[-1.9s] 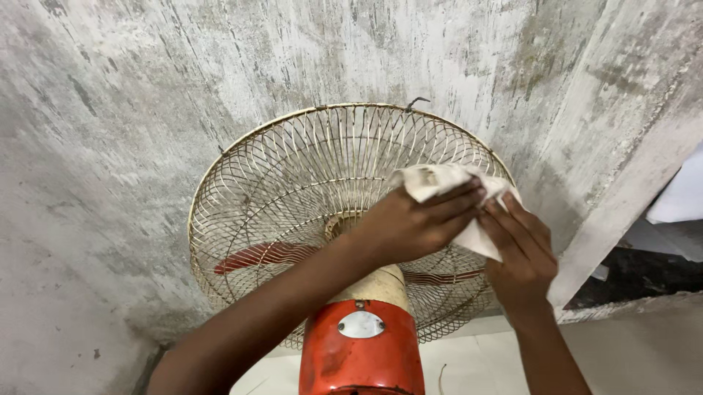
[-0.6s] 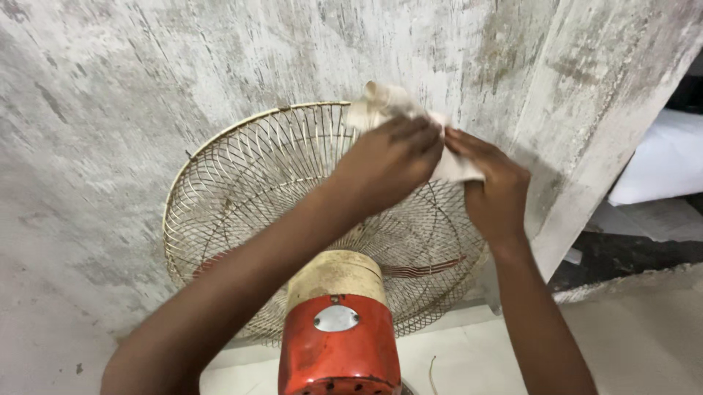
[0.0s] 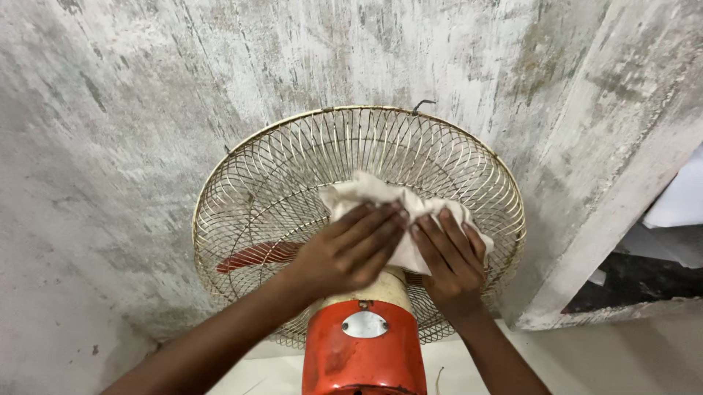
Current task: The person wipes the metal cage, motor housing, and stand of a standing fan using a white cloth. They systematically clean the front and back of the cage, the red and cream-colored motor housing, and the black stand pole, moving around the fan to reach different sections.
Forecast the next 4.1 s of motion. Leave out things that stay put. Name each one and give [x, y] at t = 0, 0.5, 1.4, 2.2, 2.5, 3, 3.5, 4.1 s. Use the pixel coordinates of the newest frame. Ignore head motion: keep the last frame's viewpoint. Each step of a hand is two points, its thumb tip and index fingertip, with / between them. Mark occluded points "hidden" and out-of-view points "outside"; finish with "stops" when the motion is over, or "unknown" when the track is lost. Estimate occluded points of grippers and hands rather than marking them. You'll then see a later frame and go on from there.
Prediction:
white cloth: [406, 219] [359, 123] [327, 129] [267, 197] [216, 226] [218, 242] [417, 177] [460, 243]
left hand: [385, 230]/[399, 223] [334, 136]/[358, 122] [305, 141]/[317, 126] [253, 216]/[261, 201] [189, 259]/[201, 235] [213, 278]/[215, 257] [383, 198]/[401, 176] [442, 266]/[445, 260]
right hand: [428, 243]/[415, 224] [401, 145]/[371, 118] [359, 152]/[336, 118] [296, 215]/[267, 194] [225, 246]/[203, 233] [234, 262]/[217, 254] [439, 183]/[418, 173] [469, 294]/[461, 262]

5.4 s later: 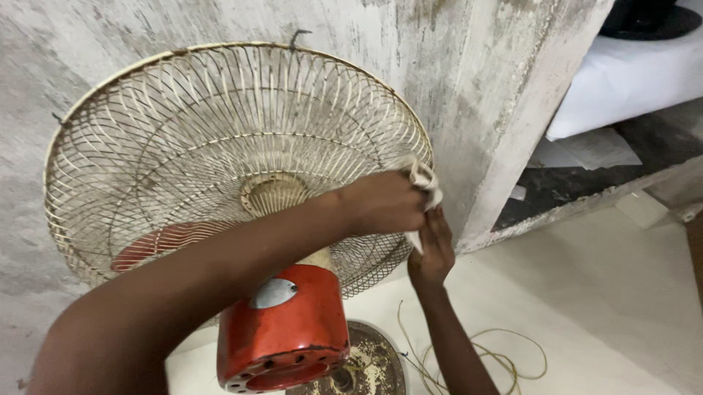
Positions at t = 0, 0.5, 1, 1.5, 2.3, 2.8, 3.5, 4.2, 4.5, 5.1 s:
white cloth: [424, 200] [401, 226] [429, 206] [419, 223] [405, 218] [352, 272] [203, 277] [76, 269] [140, 284] [77, 253]
left hand: [406, 216]/[402, 210] [384, 252]/[383, 247] [419, 224]/[414, 219] [408, 272]/[412, 265] [399, 273]/[409, 267] [335, 255]/[344, 255] [196, 314]/[211, 287] [106, 323]/[97, 291] [167, 326]/[164, 301] [122, 320]/[106, 292]
right hand: [423, 234]/[424, 213] [380, 267]/[395, 249] [420, 247]/[434, 219] [396, 281]/[403, 265] [393, 279]/[405, 262] [358, 295]/[355, 259] [255, 271]/[197, 279] [95, 281]/[59, 285] [161, 296]/[134, 296] [80, 303]/[82, 287]

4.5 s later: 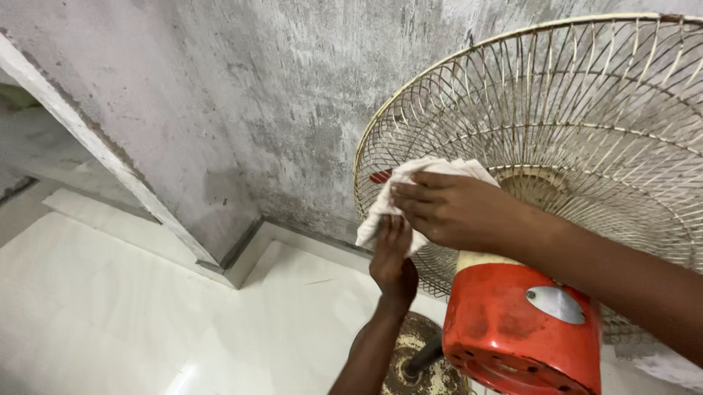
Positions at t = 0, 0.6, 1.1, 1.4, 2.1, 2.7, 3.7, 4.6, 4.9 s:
white cloth: [406, 197] [363, 143] [390, 211] [378, 194] [414, 209] [376, 140] [437, 117] [529, 99] [529, 131]
left hand: [395, 240]/[407, 221] [346, 209]/[347, 182] [395, 276]/[397, 242] [377, 246]/[375, 207] [404, 257]/[419, 227] [355, 184]/[371, 155] [404, 147]/[422, 130] [482, 121]/[506, 108] [503, 159]/[520, 134]
right hand: [428, 219]/[407, 206] [358, 184]/[367, 173] [403, 241]/[405, 234] [391, 225]/[379, 209] [445, 238]/[427, 223] [414, 157]/[380, 147] [486, 131]/[443, 122] [569, 123]/[540, 107] [561, 179]/[537, 154]

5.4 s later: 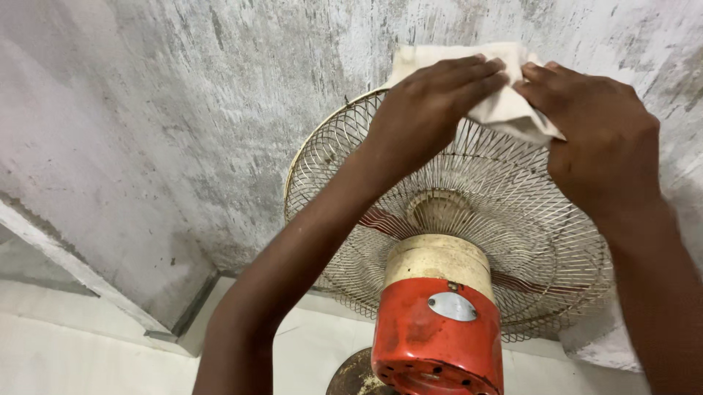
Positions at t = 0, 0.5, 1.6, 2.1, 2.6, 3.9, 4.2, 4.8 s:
white cloth: [489, 88] [474, 163] [471, 162] [459, 116] [465, 217] [428, 259] [423, 267] [450, 283]
left hand: [468, 91]/[504, 79] [456, 180]/[467, 168] [447, 183]/[465, 174] [416, 118]/[439, 117] [434, 230]/[446, 220] [378, 279]/[410, 257] [369, 296]/[402, 272] [401, 295]/[437, 284]
right hand: [552, 110]/[529, 84] [518, 182]/[487, 170] [503, 187]/[480, 176] [494, 142]/[468, 128] [485, 248]/[475, 226] [484, 284]/[446, 259] [476, 276]/[443, 260] [500, 325]/[486, 295]

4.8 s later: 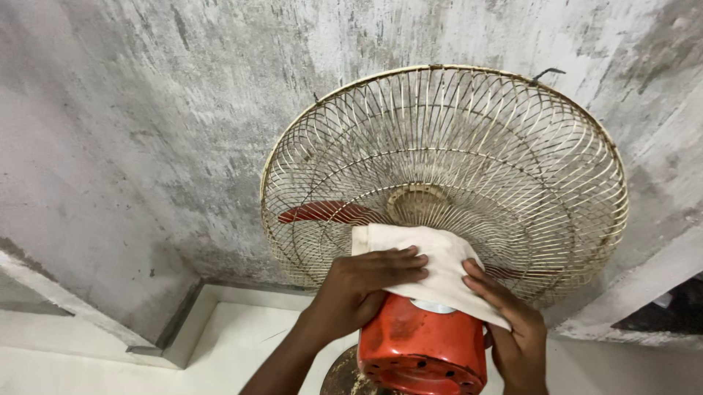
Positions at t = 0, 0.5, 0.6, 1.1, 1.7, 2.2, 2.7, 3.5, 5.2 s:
white cloth: [434, 269] [410, 303] [422, 298] [442, 294] [425, 257] [456, 261] [416, 261] [437, 268] [419, 336]
left hand: [385, 284]/[420, 271] [354, 329]/[381, 302] [365, 315]/[398, 289] [382, 305]/[420, 289] [392, 277]/[423, 244] [446, 286]/[470, 261] [360, 285]/[396, 257] [381, 281]/[415, 266] unknown
right hand: [484, 306]/[470, 279] [468, 324]/[436, 296] [485, 325]/[453, 297] [496, 330]/[471, 301] [468, 291]/[436, 257] [487, 315]/[469, 274] [465, 279]/[440, 259] [496, 308]/[464, 272] [451, 378]/[444, 372]

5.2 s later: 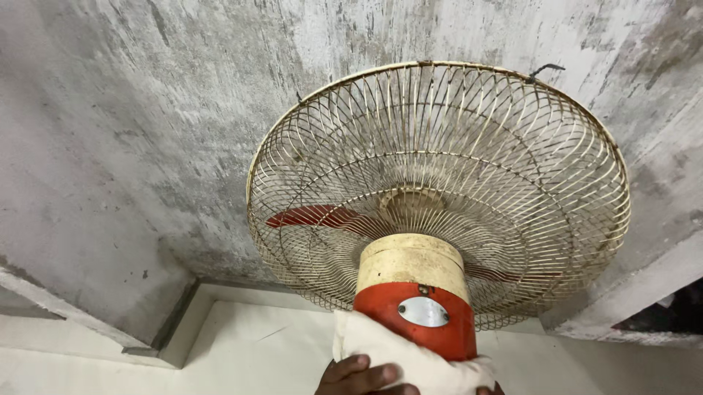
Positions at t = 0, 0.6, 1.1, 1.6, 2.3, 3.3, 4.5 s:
white cloth: [409, 360] [414, 382] [420, 359] [434, 300] [397, 275] [424, 239] [368, 197]
right hand: outside outside/[438, 383] [465, 391]/[449, 368] [489, 338]/[477, 297] [459, 295]/[416, 254] [452, 257]/[445, 233] [406, 216]/[386, 188]

